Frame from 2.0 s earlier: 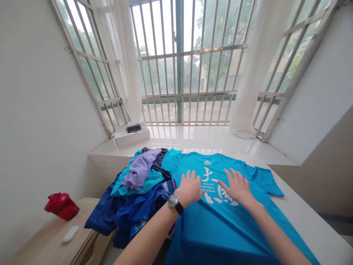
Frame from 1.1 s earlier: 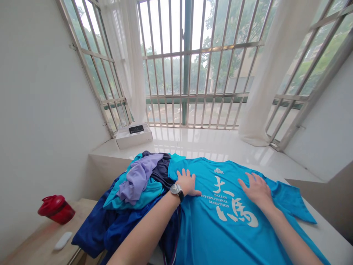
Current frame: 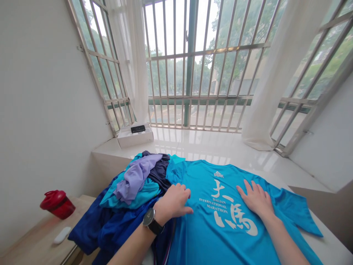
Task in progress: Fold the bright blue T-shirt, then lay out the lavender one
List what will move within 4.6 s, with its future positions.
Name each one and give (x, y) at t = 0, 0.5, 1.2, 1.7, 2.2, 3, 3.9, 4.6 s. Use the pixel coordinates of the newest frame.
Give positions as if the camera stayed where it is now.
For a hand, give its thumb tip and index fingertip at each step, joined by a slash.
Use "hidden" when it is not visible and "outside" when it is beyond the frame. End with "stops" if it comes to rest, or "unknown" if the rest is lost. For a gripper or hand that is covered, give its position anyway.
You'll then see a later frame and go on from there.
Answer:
bright blue marathon T-shirt: (233, 219) (231, 221) (232, 227) (230, 224) (229, 223) (227, 221) (225, 224) (228, 220)
left hand: (194, 212)/(189, 199) (191, 224)/(183, 220) (175, 220)/(181, 214) (164, 228)/(174, 223) (195, 186)/(196, 186) (204, 179)/(199, 168) unknown

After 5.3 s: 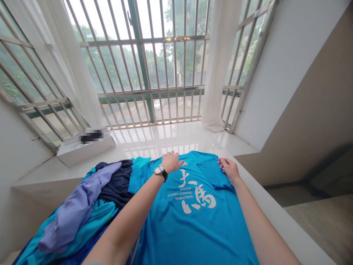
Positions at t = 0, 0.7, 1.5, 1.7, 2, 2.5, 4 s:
left hand: (184, 161)/(179, 157) (203, 162)/(200, 162) (198, 155)/(199, 157) (196, 157)/(197, 158) (196, 159)/(198, 158) (195, 158)/(197, 158) (207, 166)/(208, 165)
right hand: (219, 158)/(218, 160) (219, 158)/(218, 161) (218, 178)/(217, 173) (219, 156)/(213, 154) (210, 153)/(209, 155) (212, 158)/(215, 160) outside

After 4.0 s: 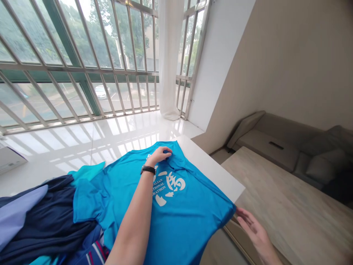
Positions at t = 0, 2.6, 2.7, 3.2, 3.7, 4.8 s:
left hand: (173, 154)/(173, 153) (164, 165)/(163, 161) (168, 170)/(168, 165) (168, 169)/(171, 168) (160, 154)/(160, 154) (155, 150)/(156, 151)
right hand: (239, 217)/(237, 211) (240, 209)/(237, 213) (225, 177)/(227, 185) (173, 144)/(172, 144) (176, 144)/(175, 142) (176, 144)/(176, 145)

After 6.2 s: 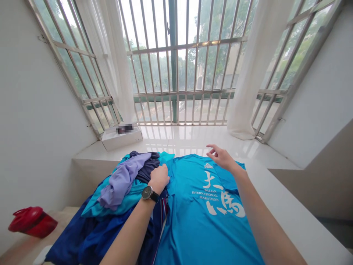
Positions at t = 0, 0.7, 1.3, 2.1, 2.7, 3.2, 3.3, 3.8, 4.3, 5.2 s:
bright blue marathon T-shirt: (216, 210) (216, 209) (213, 208) (213, 205) (212, 202) (212, 203) (212, 203) (212, 205) (212, 205) (212, 201)
left hand: (167, 177)/(165, 171) (161, 172)/(164, 170) (190, 209)/(193, 199) (190, 187)/(190, 184) (193, 179)/(195, 180) (198, 191)/(201, 189) (198, 192)/(201, 189) (196, 187)/(197, 188) (191, 174)/(194, 172) (180, 153)/(183, 153)
right hand: (208, 154)/(206, 148) (207, 154)/(205, 147) (184, 167)/(186, 165) (186, 158)/(188, 160) (192, 163)/(191, 161) (201, 165)/(196, 162) (201, 165)/(197, 162) (196, 168)/(198, 165) (198, 166)/(199, 163) (200, 166)/(202, 164)

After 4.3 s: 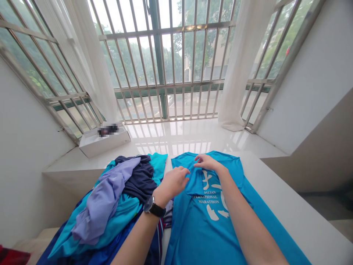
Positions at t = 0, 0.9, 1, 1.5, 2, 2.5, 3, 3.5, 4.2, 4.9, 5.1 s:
bright blue marathon T-shirt: (215, 212) (215, 207) (214, 207) (214, 209) (215, 210) (214, 209) (214, 209) (214, 209) (219, 225) (223, 236) (226, 251)
left hand: (188, 177)/(191, 174) (174, 153)/(177, 154) (172, 152)/(174, 153) (176, 159)/(176, 160) (177, 158)/(176, 159) (180, 156)/(180, 153) (181, 163)/(180, 162) (173, 162)/(173, 163) (164, 234)/(167, 232) outside outside
right hand: (194, 166)/(194, 161) (196, 165)/(198, 163) (195, 164)/(197, 162) (196, 164)/(197, 165) (206, 154)/(204, 155) (204, 156)/(203, 157) (198, 167)/(199, 166) (190, 162)/(191, 160) (187, 154)/(188, 152) outside outside

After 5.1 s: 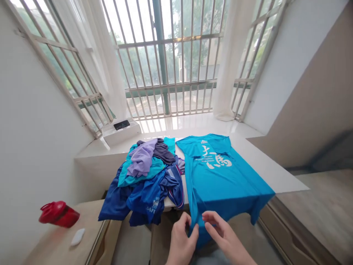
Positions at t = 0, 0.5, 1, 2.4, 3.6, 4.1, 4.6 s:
left hand: (195, 223)/(192, 229) (202, 205)/(211, 210) (184, 179)/(189, 179) (194, 163)/(192, 164) (188, 140)/(183, 139) (189, 135)/(187, 136) (192, 145)/(190, 144)
right hand: (205, 221)/(201, 218) (200, 209)/(197, 210) (204, 219)/(199, 213) (208, 213)/(204, 217) unknown

